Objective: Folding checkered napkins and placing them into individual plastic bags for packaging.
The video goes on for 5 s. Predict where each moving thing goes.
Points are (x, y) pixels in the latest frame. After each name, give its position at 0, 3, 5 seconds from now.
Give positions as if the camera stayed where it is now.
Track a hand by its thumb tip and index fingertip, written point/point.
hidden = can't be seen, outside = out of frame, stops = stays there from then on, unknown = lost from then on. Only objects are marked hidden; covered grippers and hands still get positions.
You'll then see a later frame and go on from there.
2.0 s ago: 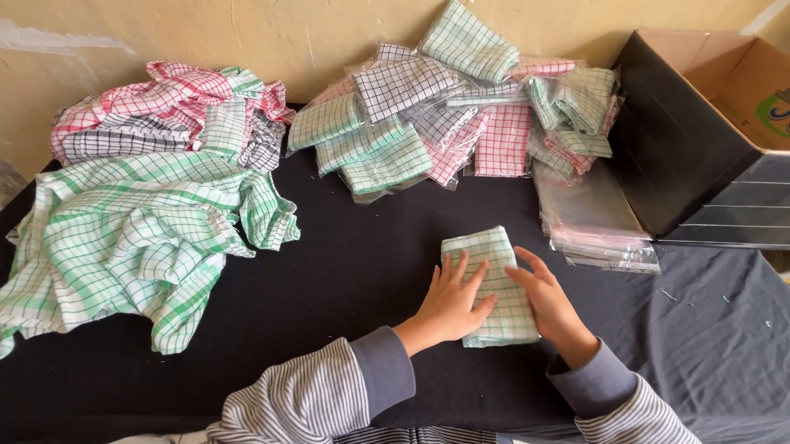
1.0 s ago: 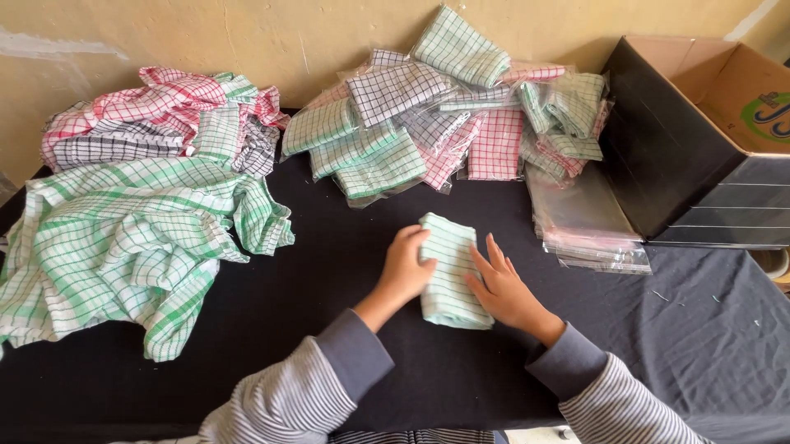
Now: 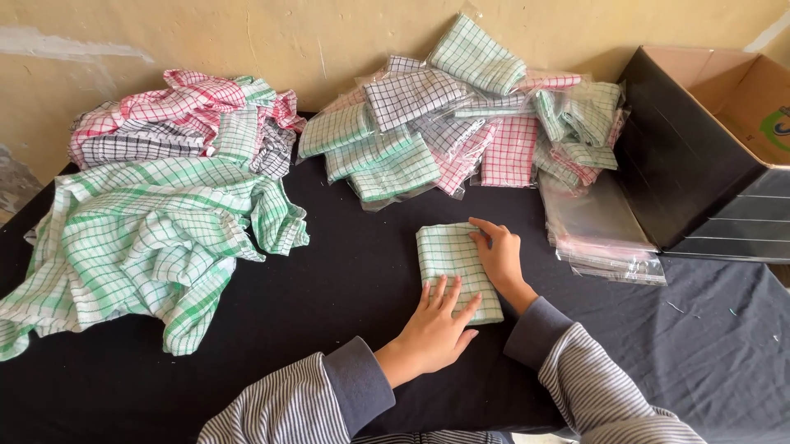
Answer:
right hand: (473, 232)/(469, 219) (482, 217)/(483, 217) (333, 440)/(342, 417)

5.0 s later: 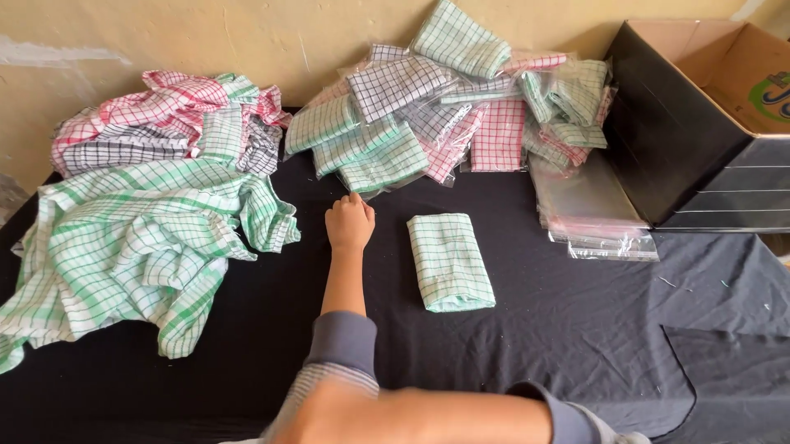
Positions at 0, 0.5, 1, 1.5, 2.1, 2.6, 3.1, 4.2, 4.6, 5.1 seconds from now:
folded green checkered napkin: (451, 261) (451, 261) (451, 261) (451, 261) (451, 261) (443, 257) (515, 221) (496, 249) (497, 235) (500, 238)
clear plastic bag: hidden hidden (592, 210) (484, 202) (413, 191) (413, 185) (411, 201) (410, 219) (423, 206) (431, 210)
left hand: (363, 205)/(357, 210) (366, 218)/(362, 218) (370, 223)/(364, 215) (434, 255)/(456, 217) (414, 211)/(413, 204) (410, 209)/(406, 204) (404, 211)/(403, 207) (439, 250)/(449, 242) (446, 234)/(438, 214) (434, 226)/(422, 234)
right hand: (335, 429)/(342, 407) (453, 244)/(453, 242) (570, 242)/(571, 240) (467, 242)/(458, 241) (462, 238)/(487, 232) (436, 246)/(440, 239) (523, 235)/(527, 226) (492, 251)/(485, 246) (497, 227)/(496, 216) (499, 226)/(493, 225)

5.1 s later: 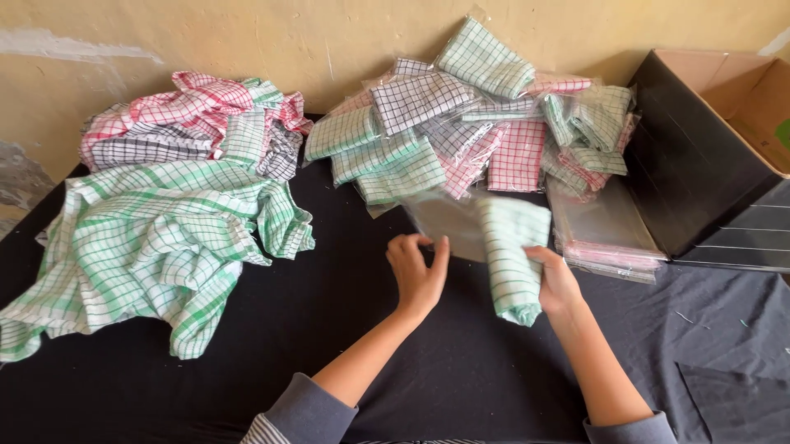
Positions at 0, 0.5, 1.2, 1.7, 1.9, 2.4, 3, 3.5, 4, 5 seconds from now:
folded green checkered napkin: (515, 258) (478, 273) (479, 295) (482, 292) (484, 287) (478, 285) (458, 261) (444, 239) (445, 242) (430, 264)
clear plastic bag: (447, 224) (416, 210) (449, 168) (443, 166) (437, 169) (443, 186) (392, 205) (372, 206) (419, 236) (433, 264)
left hand: (449, 242)/(436, 248) (442, 229)/(432, 215) (467, 253)/(447, 204) (463, 245)/(457, 212) (453, 239)/(461, 222) (452, 242)/(444, 219) (430, 225)/(425, 222) (409, 211)/(405, 209) (451, 238)/(443, 246) (450, 284)/(451, 259)
right hand: (515, 245)/(508, 243) (484, 254)/(479, 254) (475, 253)/(466, 264) (484, 250)/(476, 259) (490, 248)/(483, 257) (492, 244)/(483, 251) (499, 244)/(520, 244) (482, 257)/(482, 238) (483, 252)/(491, 249) (451, 296)/(443, 260)

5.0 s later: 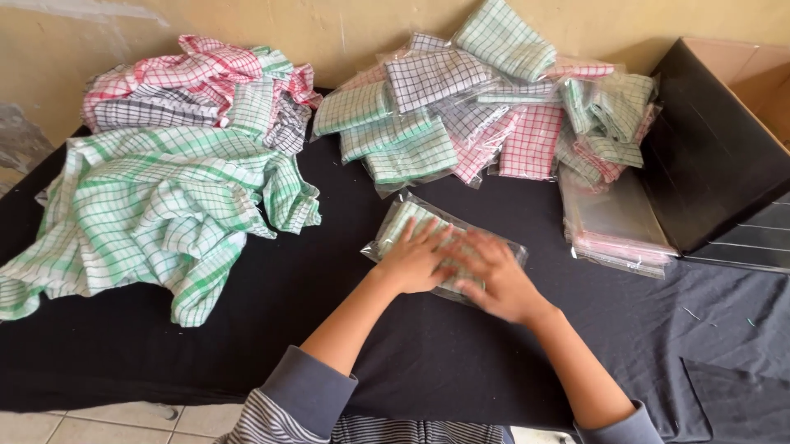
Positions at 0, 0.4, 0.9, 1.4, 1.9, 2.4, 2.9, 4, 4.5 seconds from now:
folded green checkered napkin: (438, 250) (445, 251) (447, 205) (501, 231) (402, 44) (341, 80) stops
clear plastic bag: (442, 250) (450, 251) (450, 209) (505, 231) (406, 45) (342, 79) stops
green checkered napkin: hidden hidden hidden hidden hidden (179, 153) (235, 166) (423, 200) (418, 199)
green checkered napkin: hidden hidden hidden hidden hidden (108, 207) (112, 208) (482, 243) (501, 246)
crumpled green checkered napkin: hidden hidden hidden hidden hidden (189, 246) (189, 246) (214, 236) (186, 254)
left hand: (456, 272)/(457, 246) (422, 228)/(405, 212) (414, 198)/(400, 194) (409, 218)/(395, 202) (404, 231)/(394, 210) (337, 205)/(333, 192) (380, 197)/(366, 207) (332, 205)/(344, 169) (379, 203)/(363, 183)
right hand: (458, 284)/(451, 247) (450, 312)/(450, 255) (495, 238)/(536, 204) (524, 226)/(528, 215) (463, 72)/(471, 80) (447, 280)/(446, 253) (452, 279)/(449, 258) (588, 240)/(582, 245) (534, 241)/(543, 229)

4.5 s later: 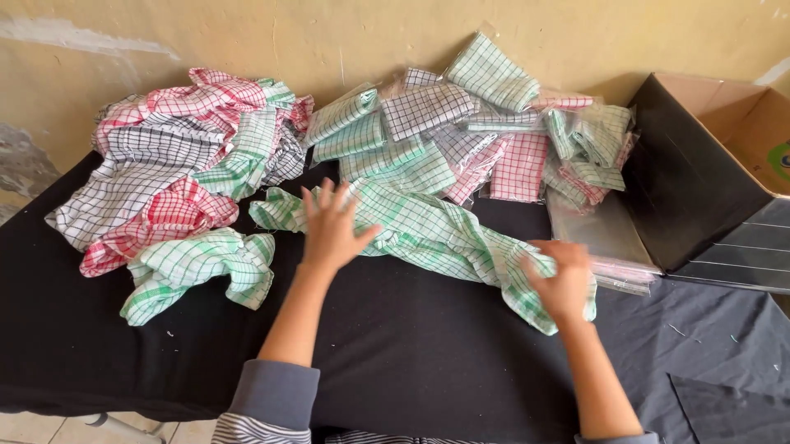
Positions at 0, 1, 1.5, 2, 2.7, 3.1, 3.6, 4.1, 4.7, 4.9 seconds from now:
green checkered napkin: (413, 220) (414, 236) (431, 199) (440, 213) (440, 213) (440, 213) (408, 232) (447, 229) (460, 258) (447, 241)
green checkered napkin: (494, 265) (493, 269) (493, 269) (433, 286) (434, 306) (394, 245) (152, 179) (143, 192) stops
left hand: (377, 224)/(363, 205) (363, 272)/(357, 268) (375, 220)/(370, 194) (365, 281)/(362, 270) (407, 321)/(423, 259) (314, 221)/(312, 197) (227, 190)/(172, 180) (374, 235)/(382, 222) (402, 280)/(421, 245) (363, 223)/(378, 205)
right hand: (525, 260)/(533, 249) (550, 311)/(550, 301) (485, 256)/(497, 228) (497, 329)/(496, 334) (478, 325)/(472, 323) (497, 261)/(499, 245) (534, 265)/(527, 249) (449, 305)/(449, 279) (508, 258)/(515, 244) (520, 252)/(523, 246)

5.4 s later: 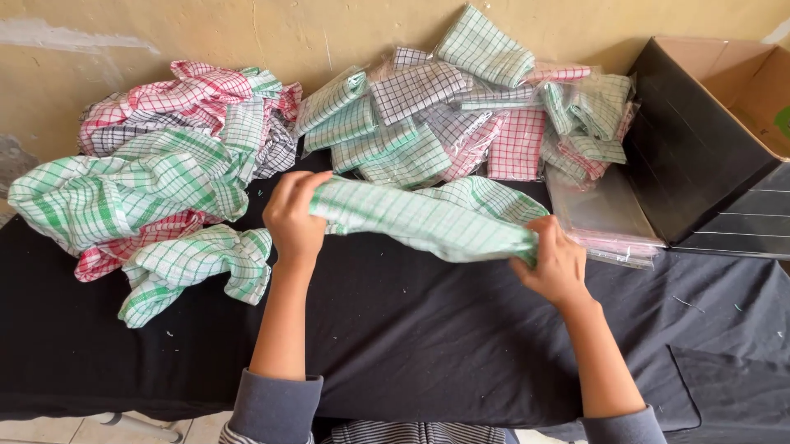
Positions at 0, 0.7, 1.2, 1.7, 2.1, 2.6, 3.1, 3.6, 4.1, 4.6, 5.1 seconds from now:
green checkered napkin: (426, 220) (450, 297) (445, 257) (446, 275) (447, 269) (453, 288) (463, 282) (462, 274) (462, 269) (449, 240) (445, 241)
left hand: (319, 185)/(330, 179) (370, 219)/(358, 206) (325, 183)/(310, 167) (349, 243)/(312, 210) (339, 321)/(347, 298) (298, 348)/(281, 340) (301, 316)/(293, 305) (336, 202)/(329, 208) (396, 216)/(392, 207) (340, 176)/(323, 154) (321, 242)/(300, 238)
right hand: (514, 258)/(529, 232) (537, 253)/(560, 232) (575, 200)/(592, 173) (538, 263)/(557, 249) (569, 361)/(554, 355) (607, 373)/(625, 354) (669, 352)/(656, 339) (557, 235)/(561, 218) (545, 216)/(545, 207) (552, 181)/(563, 161) (559, 288)/(585, 264)

